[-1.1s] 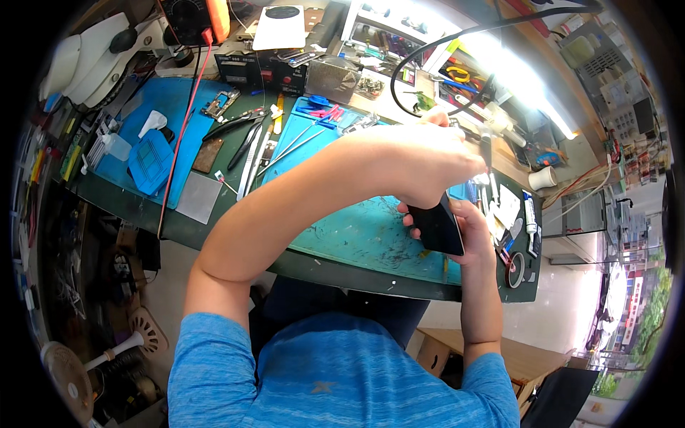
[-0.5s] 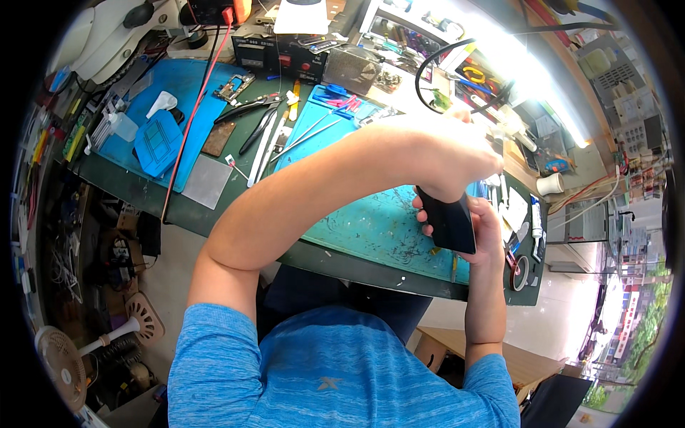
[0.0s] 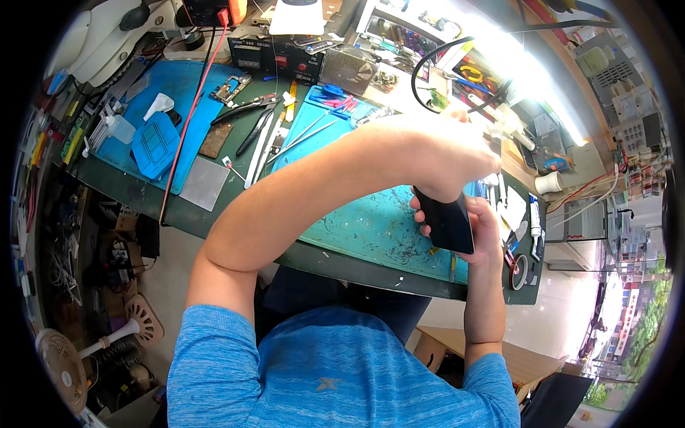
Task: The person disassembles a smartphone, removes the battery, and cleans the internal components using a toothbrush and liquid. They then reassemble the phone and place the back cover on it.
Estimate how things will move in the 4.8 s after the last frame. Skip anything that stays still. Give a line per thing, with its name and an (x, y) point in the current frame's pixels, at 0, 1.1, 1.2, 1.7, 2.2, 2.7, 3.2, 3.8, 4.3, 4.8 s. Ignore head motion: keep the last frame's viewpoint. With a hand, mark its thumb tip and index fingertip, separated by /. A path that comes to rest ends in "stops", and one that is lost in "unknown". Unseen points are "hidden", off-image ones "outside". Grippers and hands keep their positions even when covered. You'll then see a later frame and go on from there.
smartphone with orange screen: (446, 223) (435, 199) (436, 198) (446, 197) (440, 206) (413, 202) (396, 189) (401, 184) stops
left hand: (435, 181)/(473, 165) (443, 129)/(445, 129) (441, 124)/(441, 128) (413, 110)/(411, 105) (417, 122)/(419, 102) (377, 241)/(380, 211) (362, 218)/(359, 189) (363, 223)/(358, 196) stops
right hand: (465, 195)/(423, 188) (463, 183)/(416, 184) (463, 183)/(416, 184) (476, 178)/(415, 184) (439, 219)/(413, 191) (404, 227)/(390, 198) (401, 220)/(387, 188) (407, 214)/(392, 182) stops

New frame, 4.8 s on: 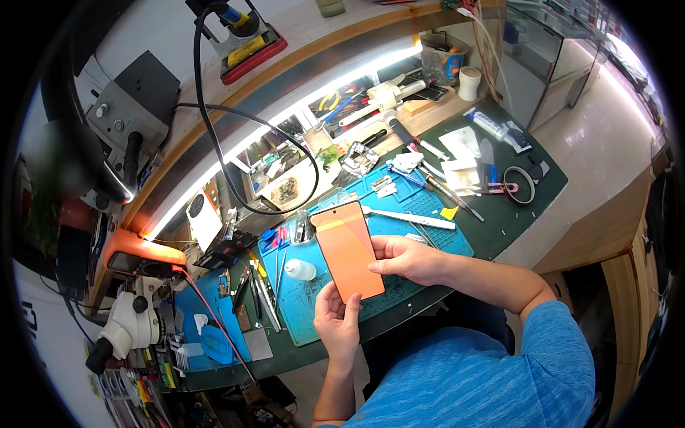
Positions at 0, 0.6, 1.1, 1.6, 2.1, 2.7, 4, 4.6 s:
smartphone with orange screen: (348, 251) (371, 252) (352, 232) stops
black smartphone with purple lock screen: hidden hidden hidden hidden hidden hidden (626, 223) (471, 178)
left hand: (356, 293)/(340, 278) (332, 299)/(319, 282) (329, 301)/(312, 283) (336, 300)/(314, 282) (306, 320)/(325, 292) (350, 307)/(318, 285) (356, 317)/(328, 311) (361, 319)/(340, 309)
right hand: (370, 268)/(347, 251) (382, 259)/(370, 254) (363, 239)/(358, 227) (373, 238)/(382, 222) (507, 213)/(496, 193) (588, 310)/(591, 293) (613, 245)/(630, 211) (472, 208)/(494, 167)

